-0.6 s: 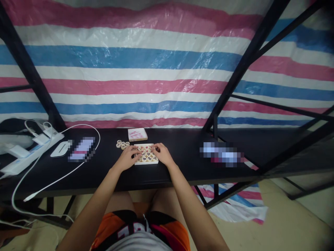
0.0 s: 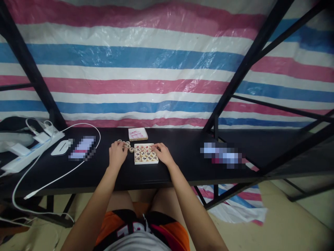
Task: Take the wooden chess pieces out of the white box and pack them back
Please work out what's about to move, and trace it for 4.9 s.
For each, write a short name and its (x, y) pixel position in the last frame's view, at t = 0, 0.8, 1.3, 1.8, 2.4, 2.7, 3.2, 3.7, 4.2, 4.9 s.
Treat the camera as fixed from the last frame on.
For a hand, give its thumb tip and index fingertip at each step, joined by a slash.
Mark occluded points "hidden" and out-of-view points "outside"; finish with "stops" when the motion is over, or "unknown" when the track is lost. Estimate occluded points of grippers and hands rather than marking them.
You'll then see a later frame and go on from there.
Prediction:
round wooden chess piece: (119, 146) (119, 147) (137, 150) (142, 151) hidden hidden hidden hidden hidden hidden
round wooden chess piece: (124, 146) (124, 146) (124, 146) (124, 146) (125, 147) (125, 147) (125, 148) (142, 151) hidden hidden
left hand: (126, 147)/(126, 145) (120, 149)/(119, 147) (141, 149)/(141, 147) (144, 151)/(145, 152) (124, 148)/(125, 144) (124, 149)/(124, 146) (127, 148)/(126, 148) (146, 153)/(146, 150) (128, 150)/(129, 146) (128, 149)/(128, 148)
right hand: (154, 147)/(152, 148) (155, 147)/(152, 148) (155, 147)/(152, 148) (154, 147)/(152, 148) (155, 147)/(152, 148) (155, 147)/(152, 148) (154, 147)/(152, 147) (147, 151)/(145, 149) (151, 147)/(151, 150) (153, 146)/(149, 149)

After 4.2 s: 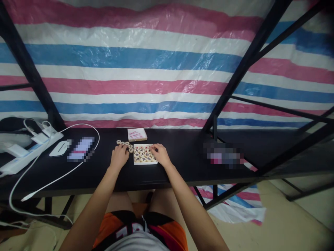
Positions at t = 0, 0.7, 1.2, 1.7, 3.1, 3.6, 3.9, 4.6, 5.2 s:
round wooden chess piece: (130, 146) (127, 148) (125, 148) (141, 151) hidden hidden hidden hidden hidden
round wooden chess piece: (130, 150) (130, 150) (130, 150) hidden (130, 147) (141, 151) hidden hidden hidden
left hand: (127, 151)/(128, 147) (126, 150)/(127, 148) (125, 150)/(125, 149) (143, 154)/(143, 152) (132, 148)/(133, 146) (144, 155)/(144, 155) (137, 148)/(138, 146) (130, 152)/(131, 149) (131, 152)/(132, 150)
right hand: (150, 148)/(150, 150) (151, 146)/(148, 149) (152, 145)/(149, 149) (145, 152)/(144, 150) (154, 146)/(152, 148) (145, 152)/(144, 151) (152, 145)/(151, 144) (154, 145)/(152, 143) (153, 145)/(149, 147)

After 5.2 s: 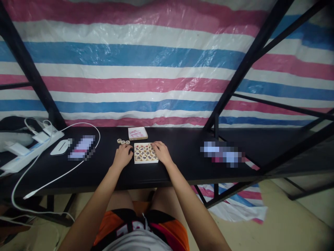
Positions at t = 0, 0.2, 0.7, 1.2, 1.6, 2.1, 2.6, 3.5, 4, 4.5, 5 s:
round wooden chess piece: (123, 142) (123, 142) (123, 142) (123, 143) (123, 145) (143, 145) (146, 145) hidden hidden hidden hidden
round wooden chess piece: (120, 141) (120, 141) (120, 141) (120, 141) (120, 141) (120, 141) (120, 141) (119, 142) (139, 146) (141, 146) hidden
left hand: (131, 151)/(133, 148) (131, 151)/(133, 149) (130, 150)/(131, 144) (126, 149)/(126, 143) (125, 149)/(125, 146) (145, 147)/(147, 146) (146, 144)/(149, 145) (120, 142)/(121, 140) (142, 146)/(143, 146) (143, 148)/(144, 146) (129, 144)/(130, 141)

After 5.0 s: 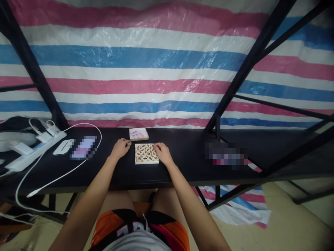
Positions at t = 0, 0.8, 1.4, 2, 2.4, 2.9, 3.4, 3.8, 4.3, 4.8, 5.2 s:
printed yellow box lid: (139, 135) (139, 135) (139, 135) (138, 135) (134, 138) (132, 134) (138, 136) (139, 136) (132, 134) (131, 133) (143, 138)
folded red and white chessboard sheet: (138, 133) (138, 133) (138, 133) (137, 135) (133, 137) (131, 135) (137, 136) (141, 139) (147, 147) (146, 152) (146, 155)
round wooden chess piece: (129, 144) (136, 146) (137, 146) hidden hidden hidden hidden hidden hidden hidden hidden
left hand: (130, 144)/(131, 142) (138, 147)/(139, 146) (138, 147)/(139, 147) (132, 142)/(131, 140) (127, 143)/(130, 141) (123, 138)/(124, 135) (131, 140)/(131, 133) (133, 141)/(133, 133) (128, 137)/(125, 132) (127, 136)/(125, 131) (133, 141)/(131, 129)
right hand: (155, 145)/(152, 147) (155, 145)/(153, 147) (155, 145)/(152, 147) (156, 145)/(154, 146) (156, 145)/(154, 146) (160, 142)/(161, 137) (139, 139)/(138, 129) (142, 138)/(144, 135) (150, 142)/(150, 143) (147, 144)/(146, 142) (160, 135)/(154, 139)

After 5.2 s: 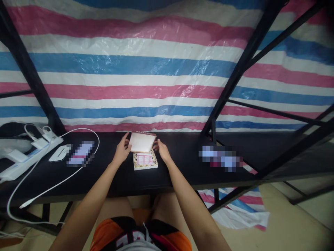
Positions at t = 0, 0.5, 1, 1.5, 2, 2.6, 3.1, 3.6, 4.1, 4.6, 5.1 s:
white chess box tray: (145, 160) (145, 160) (145, 160) hidden hidden hidden hidden hidden hidden (142, 138) (146, 143)
printed yellow box lid: (142, 142) (144, 148) (147, 155) (144, 152) (143, 149) (141, 143) (142, 144) (142, 143) (142, 143) (142, 141) (145, 143)
left hand: (132, 145)/(130, 133) (136, 152)/(139, 142) (137, 154)/(141, 145) (140, 152)/(137, 143) (140, 153)/(139, 147) (138, 149)/(134, 139) (137, 150)/(135, 142) (137, 149)/(134, 142) (139, 151)/(135, 146) (139, 148)/(139, 141) (135, 143)/(133, 136)
right hand: (159, 139)/(153, 143) (158, 140)/(151, 142) (152, 146)/(151, 146) (149, 145)/(150, 144) (150, 144)/(152, 149) (147, 145)/(149, 139) (146, 146)/(148, 144) (146, 145)/(148, 143) (148, 144)/(150, 141) (140, 146)/(141, 143) (149, 140)/(147, 139)

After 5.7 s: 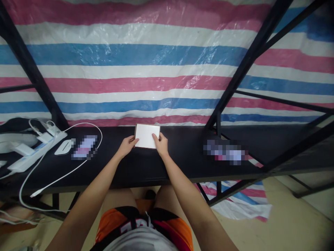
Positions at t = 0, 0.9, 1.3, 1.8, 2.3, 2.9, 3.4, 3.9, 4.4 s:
printed yellow box lid: (147, 137) (153, 132) (144, 134) (142, 138) (143, 138) (144, 142) (143, 148) (143, 139) (143, 141)
left hand: (139, 139)/(140, 138) (140, 145)/(137, 137) (140, 140)/(137, 134) (149, 150)/(150, 143) (138, 142)/(137, 136) (134, 141)/(134, 138) (133, 139)/(133, 137) (138, 141)/(135, 136) (137, 140)/(137, 141)
right hand: (153, 135)/(154, 138) (156, 139)/(157, 132) (147, 137)/(146, 137) (146, 138)/(145, 136) (149, 137)/(148, 136) (150, 142)/(147, 136) (152, 139)/(149, 132) (149, 138)/(150, 140) (148, 138)/(150, 142)

